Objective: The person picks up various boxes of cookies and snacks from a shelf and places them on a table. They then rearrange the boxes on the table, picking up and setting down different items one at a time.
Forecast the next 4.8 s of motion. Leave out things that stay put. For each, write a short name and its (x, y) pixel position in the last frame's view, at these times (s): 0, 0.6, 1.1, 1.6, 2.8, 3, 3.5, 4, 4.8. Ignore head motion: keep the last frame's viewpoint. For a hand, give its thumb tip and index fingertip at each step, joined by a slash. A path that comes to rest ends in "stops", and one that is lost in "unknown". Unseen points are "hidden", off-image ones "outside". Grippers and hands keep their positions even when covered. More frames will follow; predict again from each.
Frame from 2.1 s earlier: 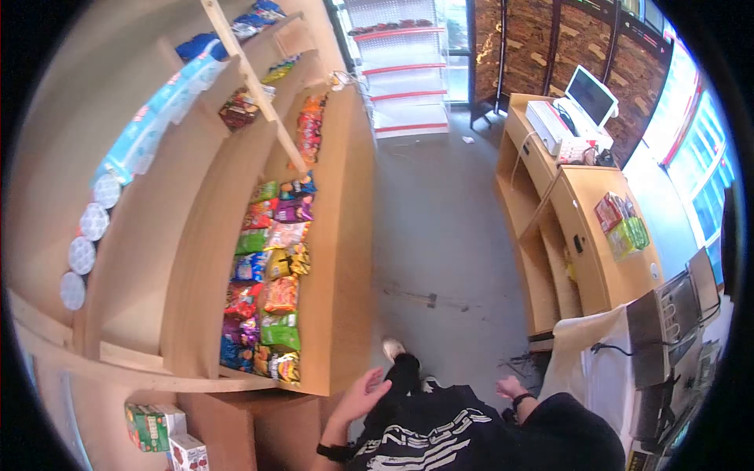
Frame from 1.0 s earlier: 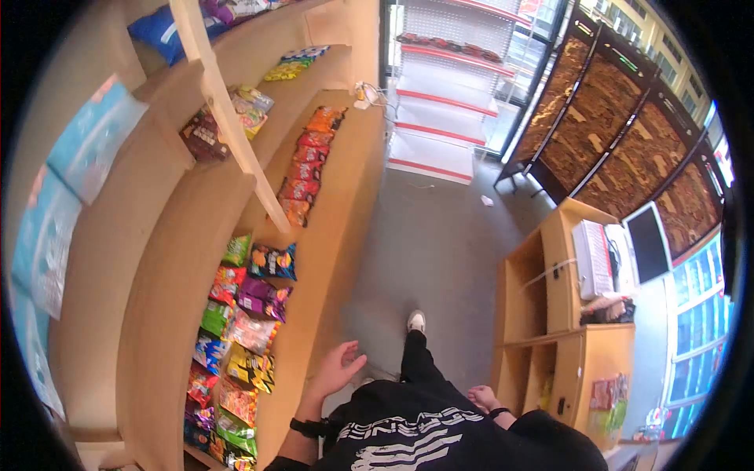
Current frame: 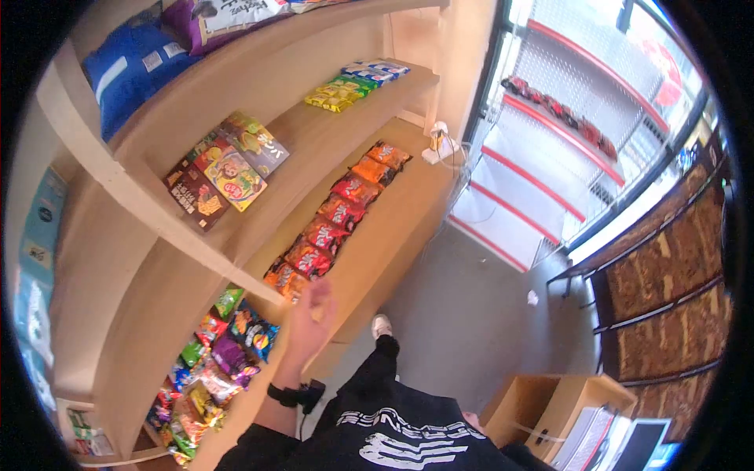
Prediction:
stack of purple and yellow snack boxes: (256, 144) (256, 144) (256, 144) (283, 133) (282, 146) (280, 154) (271, 170) (330, 151) (347, 291)
stack of dark red cracker boxes: (196, 194) (196, 194) (196, 194) (196, 194) (193, 207) (191, 209) (203, 192) (263, 202) (356, 403)
left hand: (333, 303)/(325, 284) (257, 181)/(219, 174) (247, 187)/(210, 196) (243, 189)/(210, 196) (178, 205)/(179, 228) (181, 203)/(183, 218) (207, 183)/(194, 196) (281, 207)/(234, 220) (377, 424)/(343, 405)
right hand: (457, 414)/(455, 417) (389, 186)/(382, 175) (251, 133)/(255, 129) (278, 124)/(273, 126) (294, 165)/(295, 133) (290, 167)/(279, 143) (283, 179)/(274, 157) (346, 169)/(326, 148) (365, 300)/(336, 287)

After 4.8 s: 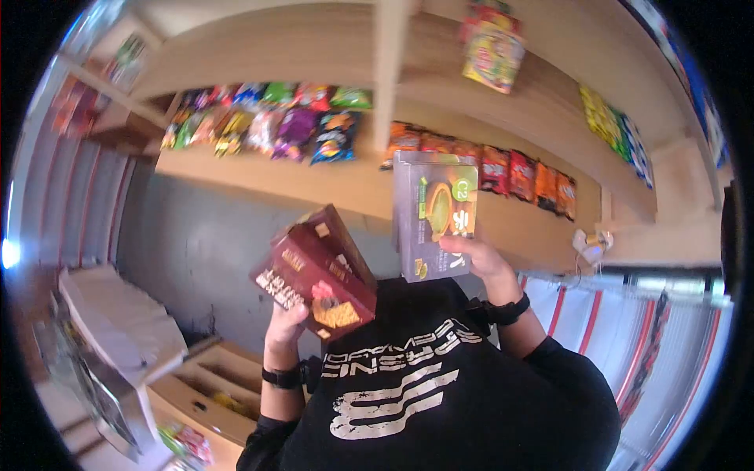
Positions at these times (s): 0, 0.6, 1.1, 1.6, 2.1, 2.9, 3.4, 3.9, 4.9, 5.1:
stack of purple and yellow snack boxes: (436, 215) (262, 279) (166, 256) (113, 226) (96, 204) (102, 147) (108, 100) stops
stack of dark red cracker boxes: (316, 277) (254, 327) (162, 296) (120, 260) (104, 216) (93, 165) (94, 117) (103, 114) (88, 145) (88, 145)
left hand: (302, 309)/(307, 262) (259, 341)/(254, 324) (159, 301)/(161, 294) (114, 262)/(122, 257) unknown
right hand: (438, 241)/(433, 202) (254, 281)/(251, 265) (152, 255)/(167, 252) (102, 224)/(118, 224) (87, 200)/(101, 198) (96, 146)/(110, 139) (102, 115)/(110, 95) (104, 115)/(112, 102) (101, 98)/(112, 104) (99, 105)/(110, 111)

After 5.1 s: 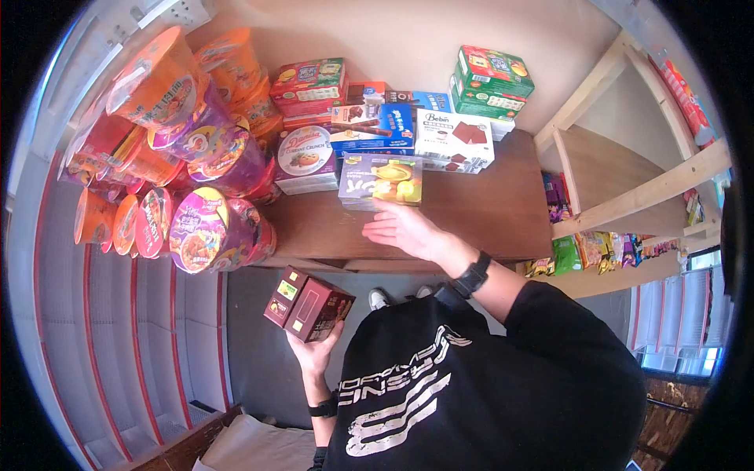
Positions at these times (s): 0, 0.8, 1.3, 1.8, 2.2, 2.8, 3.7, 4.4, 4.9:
stack of dark red cracker boxes: (309, 305) (330, 280) (442, 243) (459, 194) (456, 187) (450, 183) (455, 187) hidden hidden
left hand: (341, 325)/(307, 305) (364, 308)/(335, 276) (409, 259)/(407, 228) (359, 220)/(354, 211) (406, 243)/(403, 229) (363, 207)/(340, 190) (424, 286)/(417, 278) (601, 358)/(603, 353) (634, 345)/(635, 341)
right hand: (377, 200)/(374, 214) (411, 192)/(409, 175) (462, 236)/(462, 206) (486, 217)/(526, 204) (469, 220)/(484, 189) (458, 211)/(485, 174) (536, 328)/(535, 319) (483, 430)/(475, 431) (537, 415)/(528, 418)

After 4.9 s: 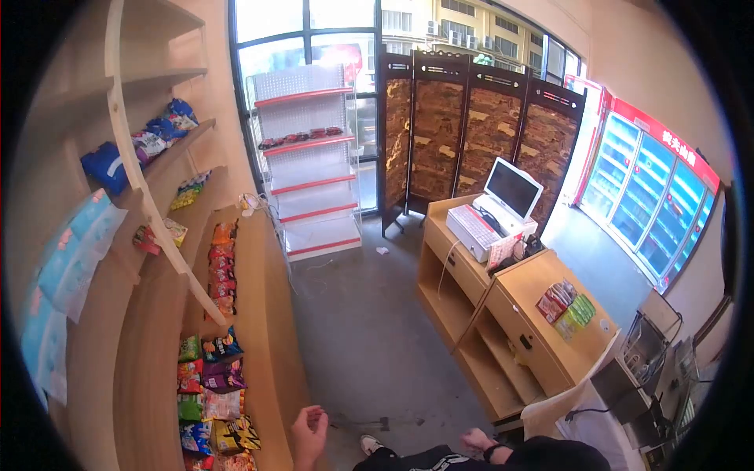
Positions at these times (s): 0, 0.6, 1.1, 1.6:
left hand: (325, 416)/(320, 409) (273, 379)/(270, 379) (266, 282)/(259, 282) (188, 225)/(171, 231)
right hand: (458, 439)/(463, 443) (433, 388)/(438, 393) (371, 295)/(370, 294) (390, 313)/(393, 315)

